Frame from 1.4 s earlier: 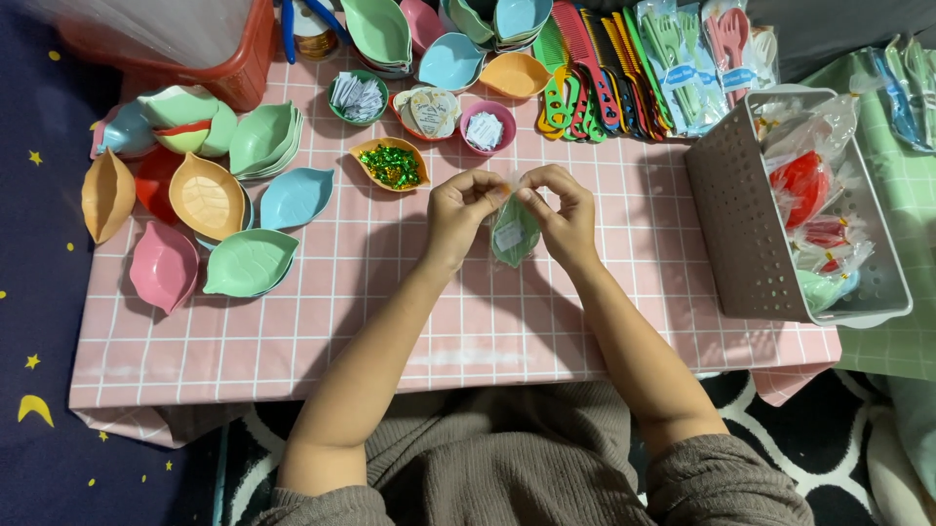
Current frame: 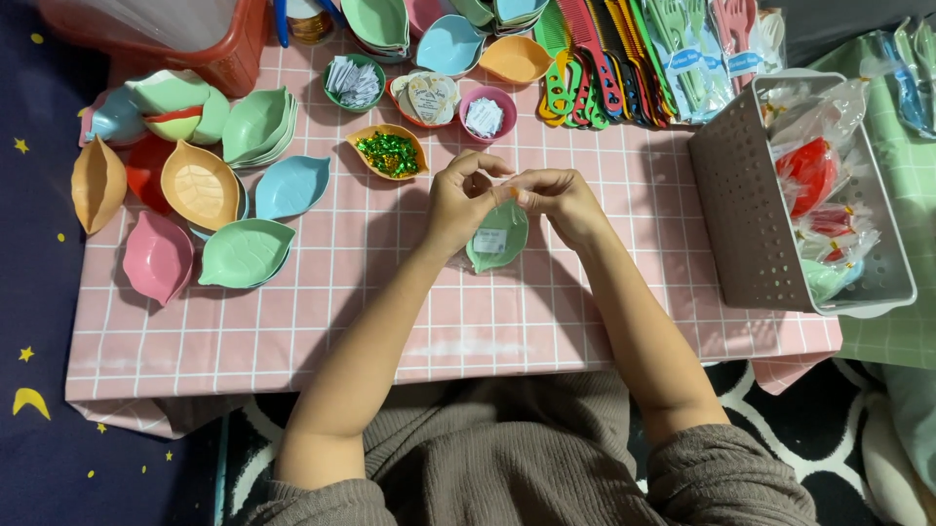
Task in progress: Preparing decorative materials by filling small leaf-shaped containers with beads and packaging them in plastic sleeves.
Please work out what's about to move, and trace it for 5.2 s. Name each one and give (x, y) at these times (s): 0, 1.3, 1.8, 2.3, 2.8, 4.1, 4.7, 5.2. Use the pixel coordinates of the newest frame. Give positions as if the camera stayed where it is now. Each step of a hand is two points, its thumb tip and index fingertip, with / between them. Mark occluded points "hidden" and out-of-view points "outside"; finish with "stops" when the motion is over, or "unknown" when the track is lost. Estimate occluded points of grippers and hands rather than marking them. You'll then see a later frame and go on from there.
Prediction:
green leaf dish in clear sleeve: (497, 235) (519, 201) (523, 203) (522, 201) (519, 204) (519, 206) (496, 228) (495, 230)
gold twist tie: hidden hidden hidden hidden hidden hidden (472, 166) (497, 177)
left hand: (522, 184)/(511, 168) (501, 171)/(507, 193) (368, 141)/(376, 136) (385, 160)/(378, 162) (384, 156)/(381, 155) (378, 140)/(387, 130) (469, 164)/(479, 148) (489, 173)/(490, 164)
right hand: (508, 197)/(506, 189) (548, 153)/(544, 158) (550, 155)/(543, 157) (547, 155)/(540, 160) (544, 156)/(538, 161) (542, 156)/(539, 163) (501, 187)/(499, 187) (498, 186)/(496, 183)

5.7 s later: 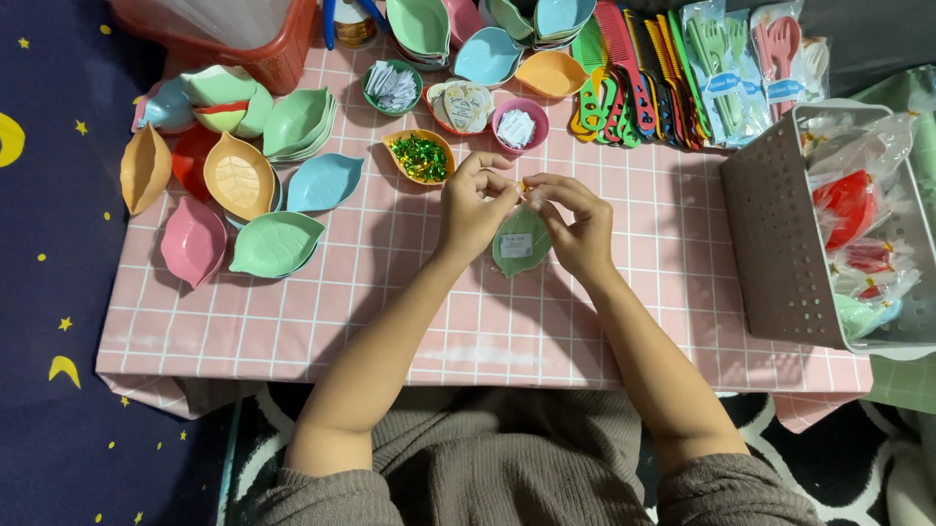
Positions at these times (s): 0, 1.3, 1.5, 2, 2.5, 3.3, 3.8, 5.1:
gold twist tie: (524, 190) (530, 182) (525, 177) (531, 184) (538, 198) (532, 218) (528, 207) (524, 192)
left hand: (513, 191)/(510, 169) (518, 185)/(508, 168) (512, 181)/(510, 172) (529, 194)/(531, 179) (539, 197)/(527, 162) (538, 220)/(542, 198) (535, 208)/(528, 193) (522, 190)/(513, 177)
right hand: (527, 199)/(524, 199) (541, 194)/(540, 190) (538, 198)/(537, 194) (539, 192)/(541, 188) (537, 192)/(538, 184) (526, 215)/(548, 171) (528, 206)/(548, 171) (529, 200)/(531, 192)

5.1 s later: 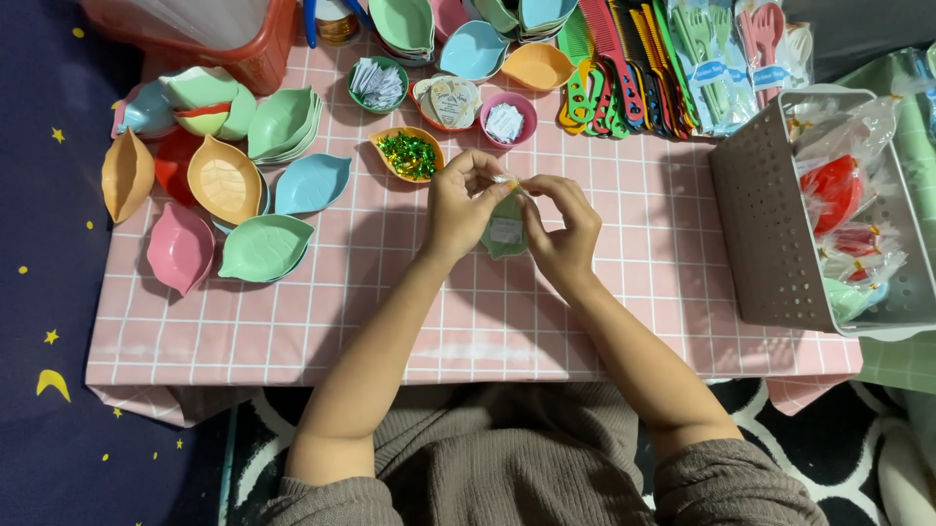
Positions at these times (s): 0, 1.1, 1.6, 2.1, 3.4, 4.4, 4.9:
left hand: (513, 183)/(503, 170) (514, 184)/(513, 152) (507, 181)/(505, 152) (506, 182)/(508, 155) (528, 206)/(530, 170) (518, 194)/(516, 177) (530, 192)/(528, 193)
right hand: (520, 193)/(522, 185) (531, 194)/(520, 185) (526, 199)/(511, 188) (516, 203)/(508, 191) (538, 184)/(537, 190) (528, 181)/(537, 161) (536, 177)/(547, 155)

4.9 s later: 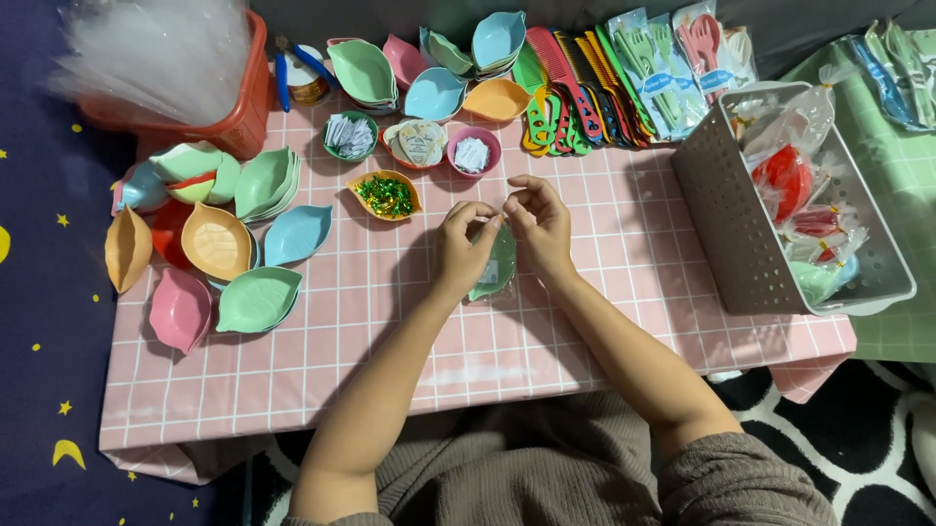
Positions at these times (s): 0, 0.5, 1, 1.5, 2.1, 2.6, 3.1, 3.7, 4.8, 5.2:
gold twist tie: (502, 218) (506, 219) (501, 218) (501, 220) (484, 212) (479, 213) (480, 215) (481, 216) (485, 213) (496, 212)
left hand: (500, 217)/(498, 218) (503, 221)/(500, 220) (494, 219)/(493, 220) (498, 222)/(497, 223) (483, 205)/(481, 205) (479, 205)/(476, 209) (479, 209)/(477, 214) (482, 209)/(482, 206) (480, 202)/(479, 202) (498, 212)/(490, 208)
right hand: (503, 202)/(510, 181) (511, 199)/(520, 176) (508, 203)/(512, 184) (504, 204)/(507, 195) (485, 214)/(489, 208) (480, 220)/(484, 214) (480, 218)/(484, 216) (477, 223)/(483, 221) (501, 203)/(498, 205) (503, 202)/(501, 203)

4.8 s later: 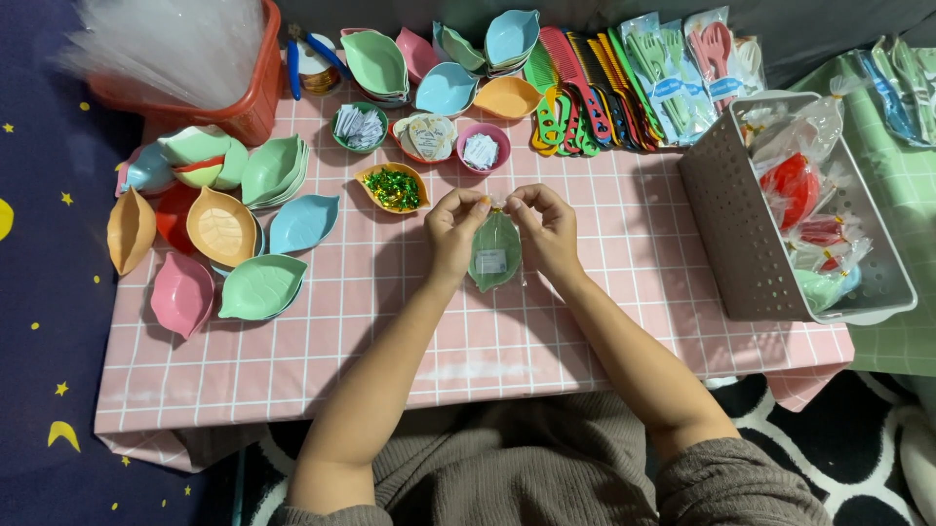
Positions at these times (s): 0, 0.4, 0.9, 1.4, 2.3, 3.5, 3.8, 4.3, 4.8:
green leaf dish in clear sleeve: (494, 251) (496, 252) (496, 260) (505, 265) (502, 261) (497, 264) (494, 265) (505, 260) (577, 253)
gold twist tie: (494, 209) (505, 208) (508, 218) (513, 217) (508, 221) (492, 213) (491, 217) (494, 216) hidden
left hand: (489, 198)/(488, 198) (507, 208)/(499, 204) (511, 219)/(506, 214) (514, 217)/(509, 217) (508, 223)/(507, 220) (492, 202)/(486, 201) (494, 199)/(474, 179) (489, 198)/(490, 199) (502, 220)/(502, 220)
right hand: (510, 199)/(508, 201) (513, 198)/(511, 199) (512, 202)/(513, 203) (516, 198)/(517, 204) (509, 203)/(512, 196) (495, 221)/(508, 189) (493, 221)/(508, 184) (491, 217)/(494, 199) (599, 225)/(604, 212)

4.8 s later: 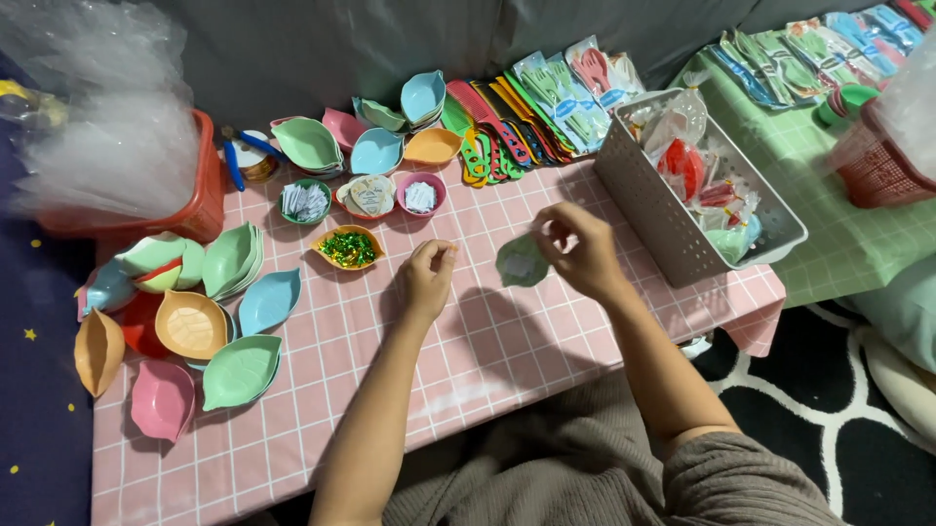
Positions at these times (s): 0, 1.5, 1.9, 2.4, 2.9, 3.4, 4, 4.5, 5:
green leaf dish in clear sleeve: (522, 262) (710, 166) stops
empty clear plastic sleeve: hidden hidden hidden hidden (45, 205) outside (409, 232) (448, 294) (452, 303)
left hand: (453, 251)/(453, 251) (451, 271)/(454, 262) (428, 257)/(432, 241) (183, 203)/(133, 201) (87, 216)/(89, 217) outside (375, 232)/(365, 212) (430, 275)/(422, 247) (430, 275)/(436, 270)
right hand: (534, 233)/(534, 221) (531, 177)/(530, 141) (447, 251)/(440, 217) (446, 257)/(451, 222) (447, 258)/(452, 224) (447, 257)/(450, 223) (463, 251)/(455, 229) (440, 262)/(433, 243) (440, 266)/(431, 252)

